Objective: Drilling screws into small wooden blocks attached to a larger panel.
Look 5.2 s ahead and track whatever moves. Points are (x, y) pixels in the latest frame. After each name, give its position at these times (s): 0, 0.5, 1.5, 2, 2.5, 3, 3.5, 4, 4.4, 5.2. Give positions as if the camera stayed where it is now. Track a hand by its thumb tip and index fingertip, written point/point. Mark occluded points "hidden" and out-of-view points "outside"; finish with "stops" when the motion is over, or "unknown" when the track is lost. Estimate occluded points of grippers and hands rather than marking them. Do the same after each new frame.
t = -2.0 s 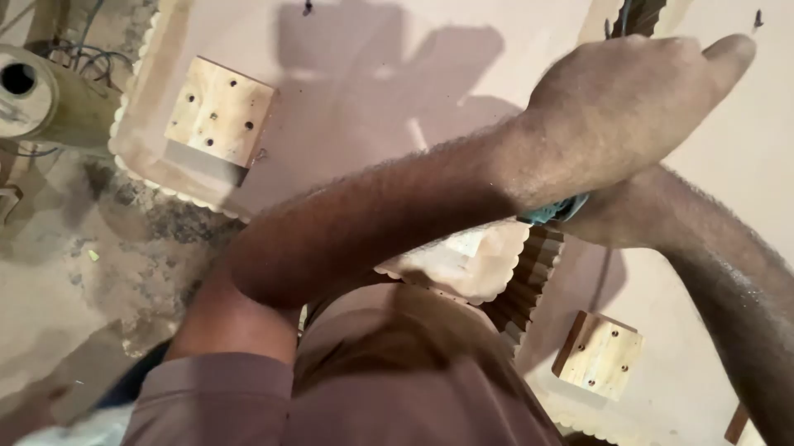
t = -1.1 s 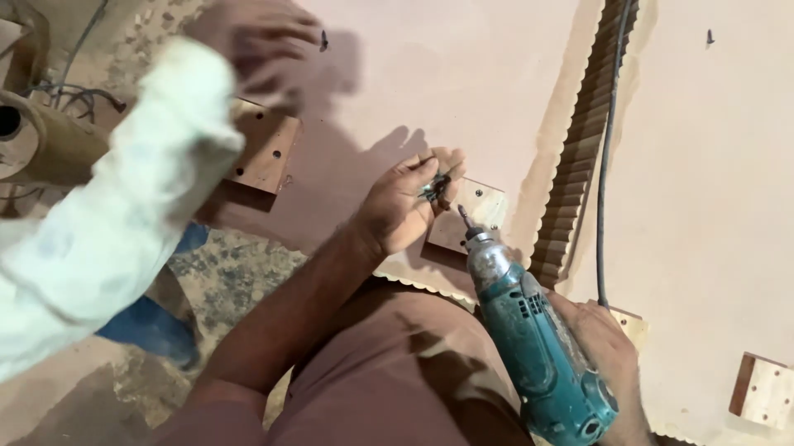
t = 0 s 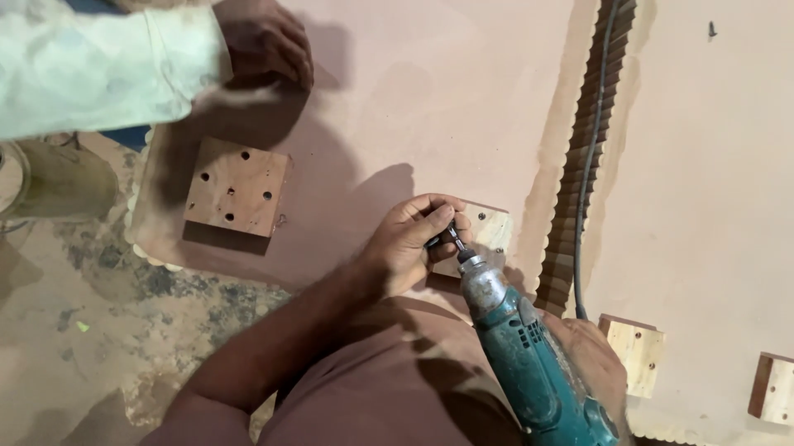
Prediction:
teal corded electric drill: (527, 359) (514, 360) (536, 269) (559, 266) (561, 274) (555, 297) (532, 409) (544, 391) (524, 387) (521, 259)
handful of black screws: (442, 237) (436, 249) (431, 291) (417, 280) (414, 292) (411, 278) (438, 274) (437, 286) (441, 289) (427, 262)
left hand: (447, 209)/(457, 211) (444, 221)/(451, 221) (443, 266)/(461, 265) (420, 275)/(432, 255) (418, 266)/(425, 264) (415, 255)/(429, 242) (446, 261)/(455, 262) (455, 262)/(468, 261) (460, 268)/(468, 265) (433, 233)/(440, 230)
right hand: (531, 348)/(544, 311) (530, 347)/(534, 311) (537, 317)/(520, 263) (557, 321)/(545, 268) (563, 318)/(548, 265) (555, 354)/(548, 275) (546, 438)/(559, 367) (564, 410)/(569, 351) (555, 395)/(554, 349) (499, 294)/(494, 230)

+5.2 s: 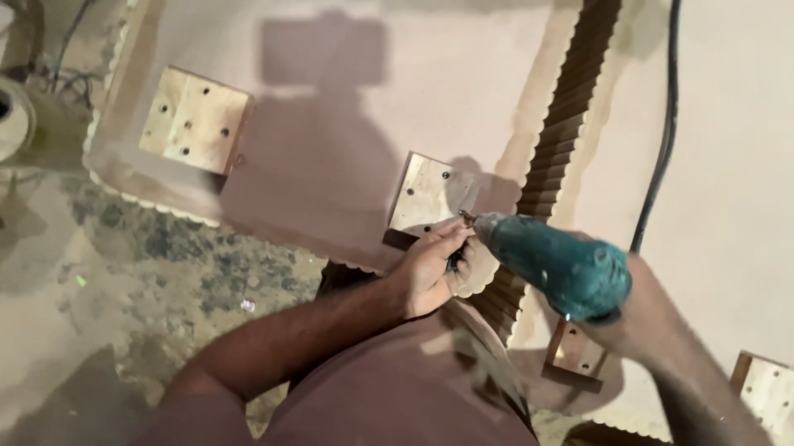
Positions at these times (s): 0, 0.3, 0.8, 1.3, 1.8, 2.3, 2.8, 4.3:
teal corded electric drill: (556, 264) (539, 240) (552, 236) (541, 268) (506, 369) (497, 365) (503, 362) hidden
handful of black screws: (454, 260) (444, 277) (425, 273) (407, 264) (407, 254) (403, 263) (420, 272) (588, 164)
left hand: (463, 231)/(470, 229) (457, 249)/(463, 255) (425, 256)/(438, 248) (413, 238)/(410, 243) (413, 227)/(410, 229) (410, 236)/(408, 239) (424, 244)/(429, 251) (644, 263)/(670, 230)
right hand: (531, 297)/(530, 232) (545, 279)/(515, 225) (546, 276)/(541, 236) (551, 313)/(532, 254) (523, 375)/(523, 319) (521, 366)/(513, 315) (528, 368)/(521, 316) (555, 247)/(551, 258)

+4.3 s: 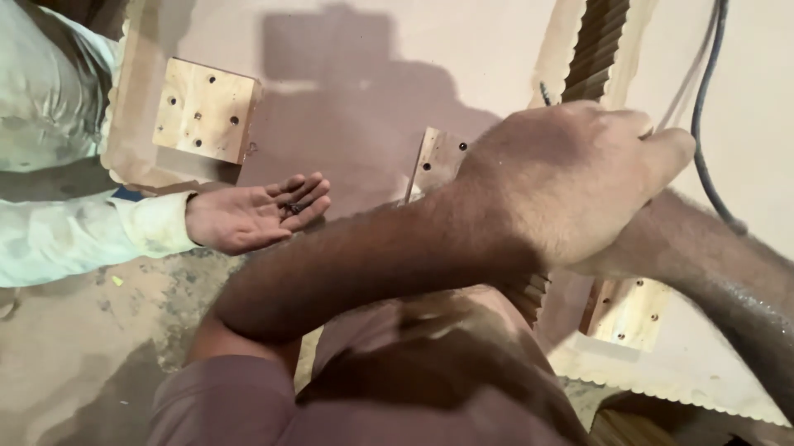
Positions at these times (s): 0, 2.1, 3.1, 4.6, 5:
teal corded electric drill: hidden (661, 351) (558, 376) (531, 227) (509, 255)
handful of black screws: (546, 95) hidden (451, 291) (482, 85) (455, 119)
left hand: (615, 201)/(642, 160) (338, 188)/(349, 193) (440, 252)/(455, 260) (557, 143)/(570, 138) (572, 169)/(556, 165)
right hand: (526, 196)/(525, 207) (700, 250)/(692, 221) (580, 357)/(562, 323) (518, 242)/(496, 230) (512, 235)/(508, 223)

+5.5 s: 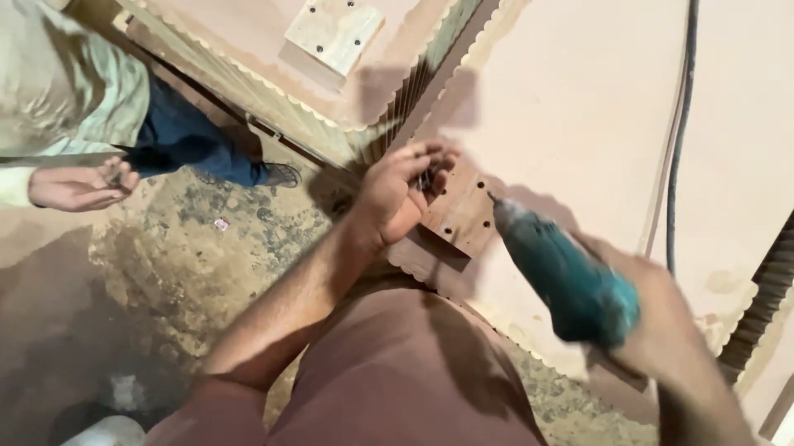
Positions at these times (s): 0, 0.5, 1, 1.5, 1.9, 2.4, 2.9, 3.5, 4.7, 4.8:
teal corded electric drill: (564, 275) (546, 336) (537, 346) (519, 338) (592, 310) (569, 281) (607, 321) (549, 246) (532, 330) (538, 326)
handful of black screws: (427, 177) (445, 214) (446, 233) (456, 229) (484, 253) (563, 220) (688, 168) (568, 100) (414, 239) (415, 239)
left hand: (432, 151)/(445, 140) (447, 185)/(460, 191) (454, 191)/(463, 197) (466, 199)/(474, 211) (495, 229)/(498, 231) (488, 269)/(497, 270) (753, 279)/(746, 269) (660, 169)/(647, 161) (417, 209)/(430, 201) (424, 218)/(437, 209)
right hand: (564, 310)/(560, 262) (553, 378)/(555, 278) (545, 346)/(553, 288) (533, 347)/(547, 292) (583, 335)/(585, 274) (580, 329)/(571, 282) (596, 320)/(598, 282) (532, 253)/(529, 214) (546, 330)/(540, 272) (550, 323)/(543, 273)

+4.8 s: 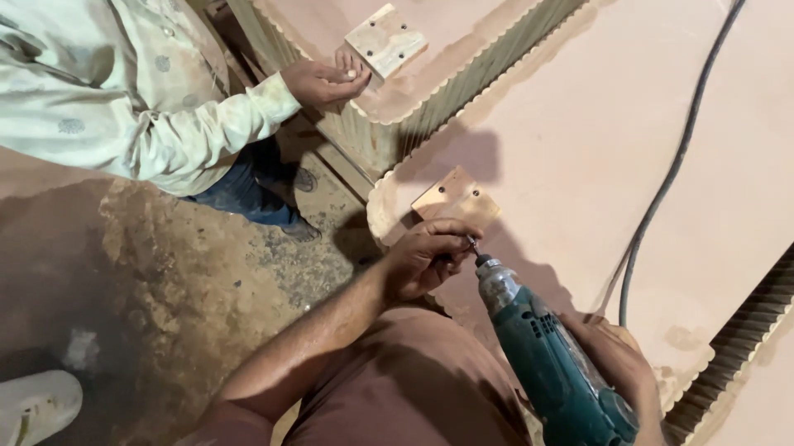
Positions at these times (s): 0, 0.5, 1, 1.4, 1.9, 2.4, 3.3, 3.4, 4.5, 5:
teal corded electric drill: (552, 362) (552, 377) (567, 387) (576, 387) (558, 390) (581, 352) (518, 227) (515, 231) (545, 232) (494, 204)
handful of black screws: (447, 258) (438, 266) (444, 270) (449, 274) (455, 278) (480, 288) (640, 199) (633, 202) (684, 201) (609, 150)
left hand: (460, 240)/(473, 235) (448, 241)/(455, 251) (458, 255)/(470, 249) (464, 252)/(475, 256) (483, 262)/(483, 271) (485, 262)/(500, 267) (691, 288)/(738, 266) (710, 272)/(727, 244) (686, 282)/(690, 265) (661, 230)/(658, 215)
right hand: (565, 361)/(564, 313) (564, 374)/(563, 327) (580, 380)/(584, 338) (584, 380)/(589, 340) (579, 385)/(580, 341) (578, 389)/(582, 312) (566, 287)/(567, 259) (571, 284)/(574, 257) (567, 276)/(582, 263) (543, 271)/(560, 260)

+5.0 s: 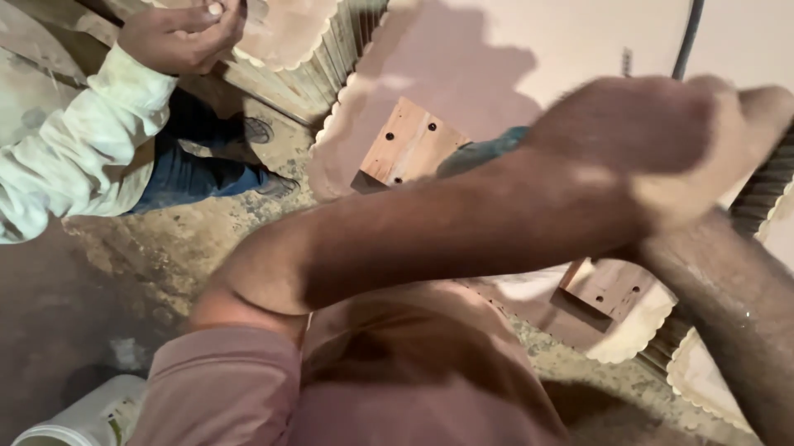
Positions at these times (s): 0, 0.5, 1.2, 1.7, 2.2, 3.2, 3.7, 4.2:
teal corded electric drill: (486, 151) (474, 174) (687, 173) (681, 171) (698, 176) (565, 259) (535, 318) (518, 322)
handful of black screws: (627, 62) (591, 102) (542, 60) (533, 66) (554, 67) (390, 158) (433, 212) (435, 222)
left hand: (714, 154)/(705, 134) (711, 178)/(725, 139) (676, 144)/(682, 41) (672, 154)/(663, 91) (676, 159)/(691, 81) (385, 148)/(394, 127) (434, 181)/(443, 186) (434, 188)/(441, 200)
right hand: (552, 204)/(568, 187) (572, 138)/(605, 110) (627, 134)/(680, 92) (591, 135)/(620, 103) (529, 153)/(541, 132) (573, 277)/(578, 225) (546, 316)/(551, 270) (545, 308)/(531, 272)

